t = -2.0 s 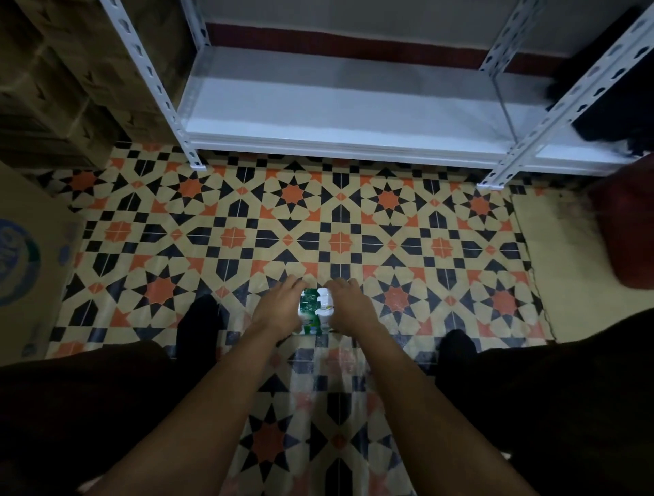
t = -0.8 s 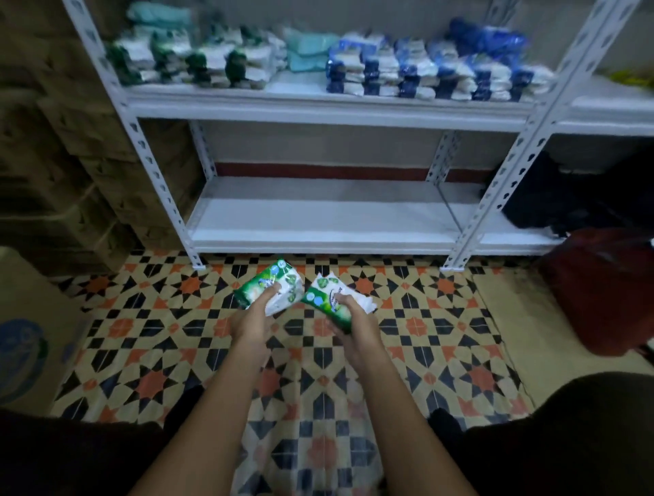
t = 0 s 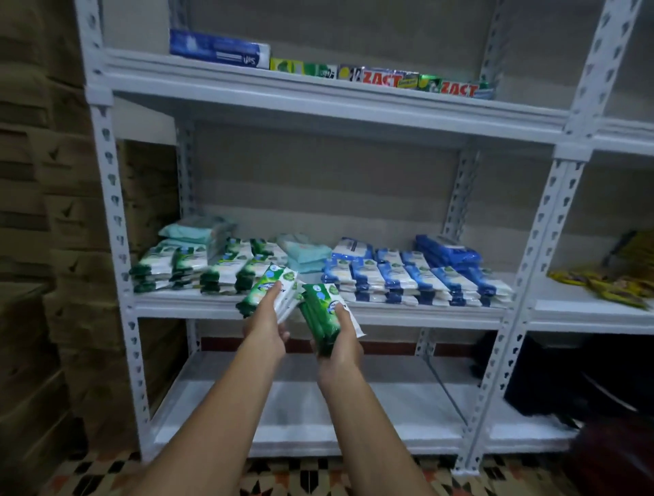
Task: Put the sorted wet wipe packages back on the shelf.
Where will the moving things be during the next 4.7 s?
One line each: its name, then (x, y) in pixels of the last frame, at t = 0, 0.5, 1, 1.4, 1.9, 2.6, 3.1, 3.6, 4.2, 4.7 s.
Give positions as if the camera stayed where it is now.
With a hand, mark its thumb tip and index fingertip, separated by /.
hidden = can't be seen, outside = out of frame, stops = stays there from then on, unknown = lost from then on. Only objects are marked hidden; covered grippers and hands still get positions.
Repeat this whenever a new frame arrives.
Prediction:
green and white wet wipe stack: (271, 291) (289, 282) (292, 274) (298, 265) stops
green and white wet wipe stack: (327, 313) (342, 315) (359, 263) (358, 256) (364, 257) (370, 258) stops
teal wet wipe stack: (194, 233) (194, 233) (194, 233) (194, 233) (194, 233) (194, 233) (194, 233) (207, 230) stops
green and white wet wipe stack: (238, 248) (238, 248) (238, 248) (238, 248) (238, 248) (238, 248) (238, 248) (238, 248) (231, 245) (225, 243)
left hand: (280, 278)/(280, 298) (289, 276)/(287, 287) (287, 278)/(288, 290) (293, 279)/(295, 293) (302, 283)/(307, 289) (288, 255)/(291, 265) (217, 214)/(204, 217) (216, 236)/(187, 220) (218, 241)/(193, 227) (210, 247)/(192, 228)
right hand: (328, 304)/(323, 318) (346, 310)/(340, 314) (362, 257)/(365, 276) (361, 240)/(375, 256) (377, 246)/(400, 246) (309, 209)/(311, 216) (278, 217)/(277, 221) (247, 245)/(256, 244) (230, 235)/(247, 228) (225, 254)/(239, 230)

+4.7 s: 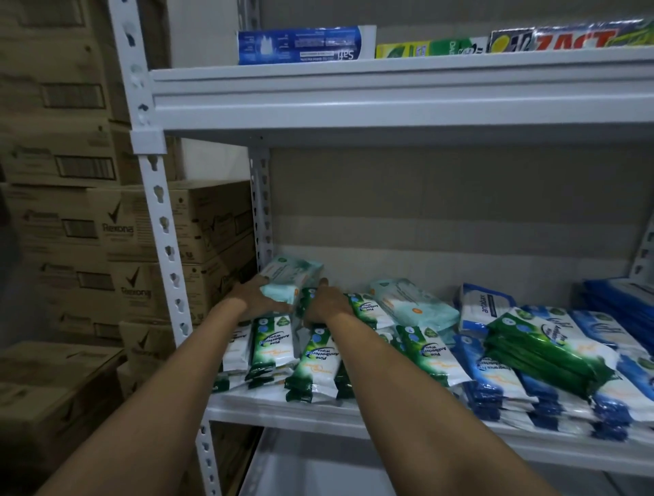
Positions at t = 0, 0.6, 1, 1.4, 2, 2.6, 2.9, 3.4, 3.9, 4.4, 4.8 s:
teal wet wipe stack: (288, 280) (289, 286) (298, 287) (286, 285) (300, 284) (298, 283) (296, 287) (295, 279) (300, 278) stops
green and white wet wipe stack: (310, 303) (352, 274) (352, 277) (353, 278) (351, 279) (350, 281) (346, 282) (302, 304) (310, 314) stops
green and white wet wipe stack: (368, 311) (368, 311) (368, 311) (368, 311) (368, 311) (368, 311) (368, 311) (368, 311) (368, 311) (350, 308) (342, 310)
left hand: (293, 312)/(269, 281) (259, 308)/(272, 267) (284, 316)/(278, 275) (321, 309)/(290, 274) (304, 298)/(305, 300) (311, 300)/(316, 298) (276, 296)/(283, 295) (262, 271)/(257, 271) (272, 285)/(286, 279) (285, 304)/(292, 284) (304, 311)/(306, 287)
right hand: (311, 319)/(326, 282) (339, 281)/(363, 267) (339, 284)/(353, 288) (334, 282)/(351, 286) (337, 287)/(362, 275) (336, 288)/(352, 293) (331, 291)/(350, 287) (305, 326)/(301, 278) (332, 287)/(339, 269) (349, 331)/(355, 288) (343, 333)/(343, 292)

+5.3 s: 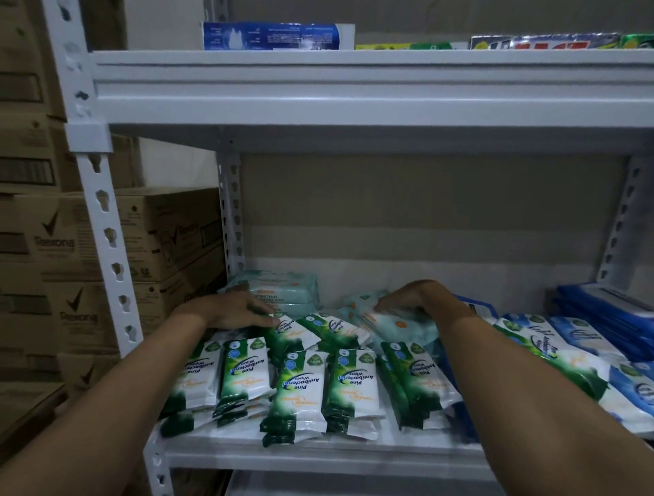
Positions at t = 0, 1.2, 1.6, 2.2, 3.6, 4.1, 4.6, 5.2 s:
teal wet wipe stack: (396, 319) (380, 282) (350, 298) (357, 299) (420, 315) stops
green and white wet wipe stack: (289, 335) (285, 334) (285, 334) (285, 334) (292, 332) (310, 330) (339, 329) (330, 336)
green and white wet wipe stack: (335, 331) (335, 331) (335, 331) (335, 331) (325, 327) (367, 317) (392, 331) (434, 350)
left hand: (284, 321)/(278, 313) (286, 301)/(282, 281) (284, 303)/(279, 280) (283, 306)/(280, 283) (277, 344)/(294, 308) (293, 351)/(304, 316) (330, 345)/(318, 298) (209, 382)/(219, 337)
right hand: (374, 309)/(401, 314) (422, 268)/(399, 290) (365, 275)/(369, 289) (360, 323)/(384, 293) (322, 348)/(330, 316) (377, 334)/(361, 296) (394, 344)/(380, 314) (266, 333)/(264, 306)

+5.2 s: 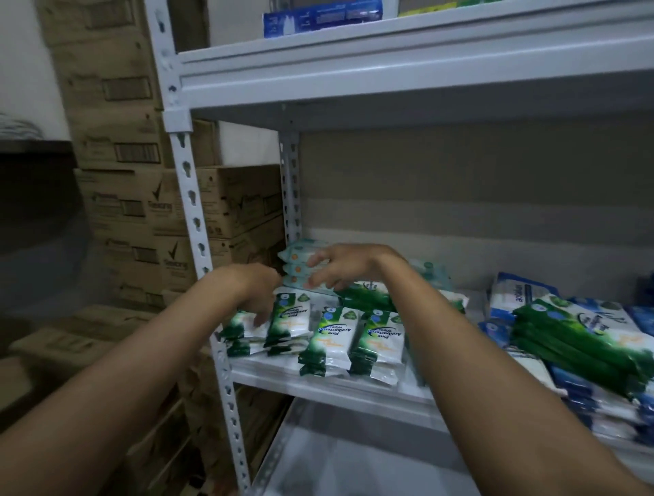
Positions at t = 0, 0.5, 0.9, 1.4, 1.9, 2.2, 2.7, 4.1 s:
green and white wet wipe stack: (243, 329) (251, 323) (249, 326) (265, 322) (275, 319) (284, 322) (271, 329) (251, 303)
green and white wet wipe stack: (289, 321) (291, 319) (293, 301) (344, 247) (385, 247) (374, 250) (359, 260) (276, 286)
left hand: (261, 320)/(272, 289) (262, 356)/(271, 293) (261, 341)/(266, 297) (277, 334)/(263, 271) (255, 327)/(264, 304) (306, 276)/(268, 268) (276, 339)/(265, 327) (266, 324)/(250, 295)
right hand: (307, 286)/(309, 266) (286, 321)/(291, 310) (295, 305)/(292, 280) (338, 238)/(357, 231) (390, 236)/(394, 237) (383, 236)/(383, 241) (372, 245)/(378, 247) (279, 285)/(277, 288)

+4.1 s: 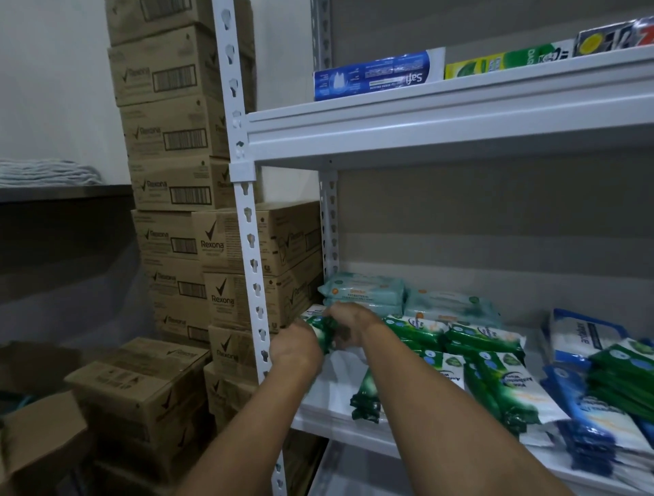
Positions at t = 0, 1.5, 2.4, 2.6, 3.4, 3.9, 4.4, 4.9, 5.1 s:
green and white wet wipe stack: (414, 331) (414, 331) (403, 331) (396, 332) (387, 331) (385, 334) (361, 348) (365, 340) (349, 340)
green and white wet wipe stack: (301, 343) (287, 360) (297, 352) stops
green and white wet wipe stack: (368, 397) (368, 397) (385, 379) (378, 378) (370, 376) (375, 382) (347, 399) (336, 390) (332, 385)
left hand: (313, 363)/(295, 332) (338, 359)/(336, 328) (383, 420)/(386, 360) (369, 425)/(379, 357) (366, 401)/(370, 338) (377, 415)/(398, 348) (330, 423)/(373, 395) (342, 427)/(355, 344) (340, 422)/(331, 347)
right hand: (323, 321)/(320, 324) (398, 308)/(399, 300) (417, 353)/(404, 312) (410, 361)/(399, 313) (396, 360)/(388, 314) (398, 362)/(384, 314) (389, 347)/(349, 334) (375, 303)/(397, 289) (363, 317)/(383, 322)

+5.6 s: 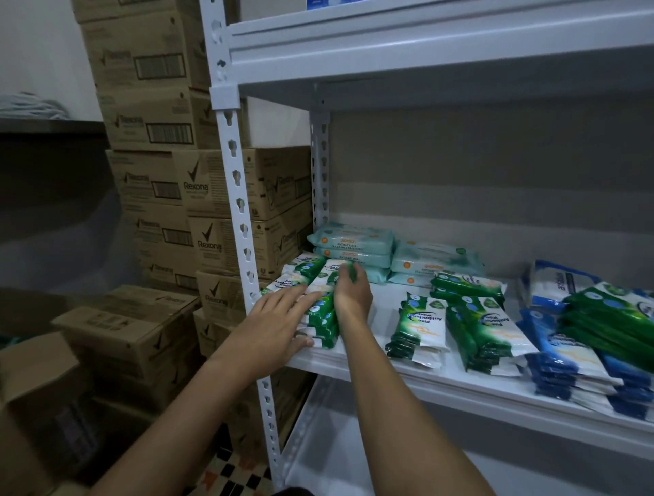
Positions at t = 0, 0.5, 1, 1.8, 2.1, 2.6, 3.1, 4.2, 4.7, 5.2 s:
green and white wet wipe stack: (468, 287) (468, 287) (468, 287) (468, 287) (468, 287) (468, 287) (459, 286) (425, 289) (423, 290) (413, 298)
green and white wet wipe stack: (315, 318) (316, 309) (316, 314) (318, 314) (321, 310) (312, 305) stops
green and white wet wipe stack: (419, 328) (419, 328) (419, 328) (419, 328) (419, 328) (419, 328) (428, 324) (405, 325) (409, 334) (390, 334)
left hand: (319, 334)/(322, 284) (313, 330)/(312, 288) (316, 330)/(309, 283) (316, 328)/(325, 292) (319, 326)/(325, 288) (382, 335)/(386, 293) (456, 363)/(427, 311) (390, 351)/(384, 294) (429, 378)/(433, 305) (396, 364)/(419, 332)
right hand: (346, 265)/(353, 263) (345, 280)/(351, 268) (335, 277)/(348, 273) (336, 280)/(337, 282) (343, 286)/(339, 283) (407, 250)/(411, 262) (447, 300)/(454, 280) (439, 316)/(413, 272) (439, 317)/(407, 279) (437, 313)/(395, 290)

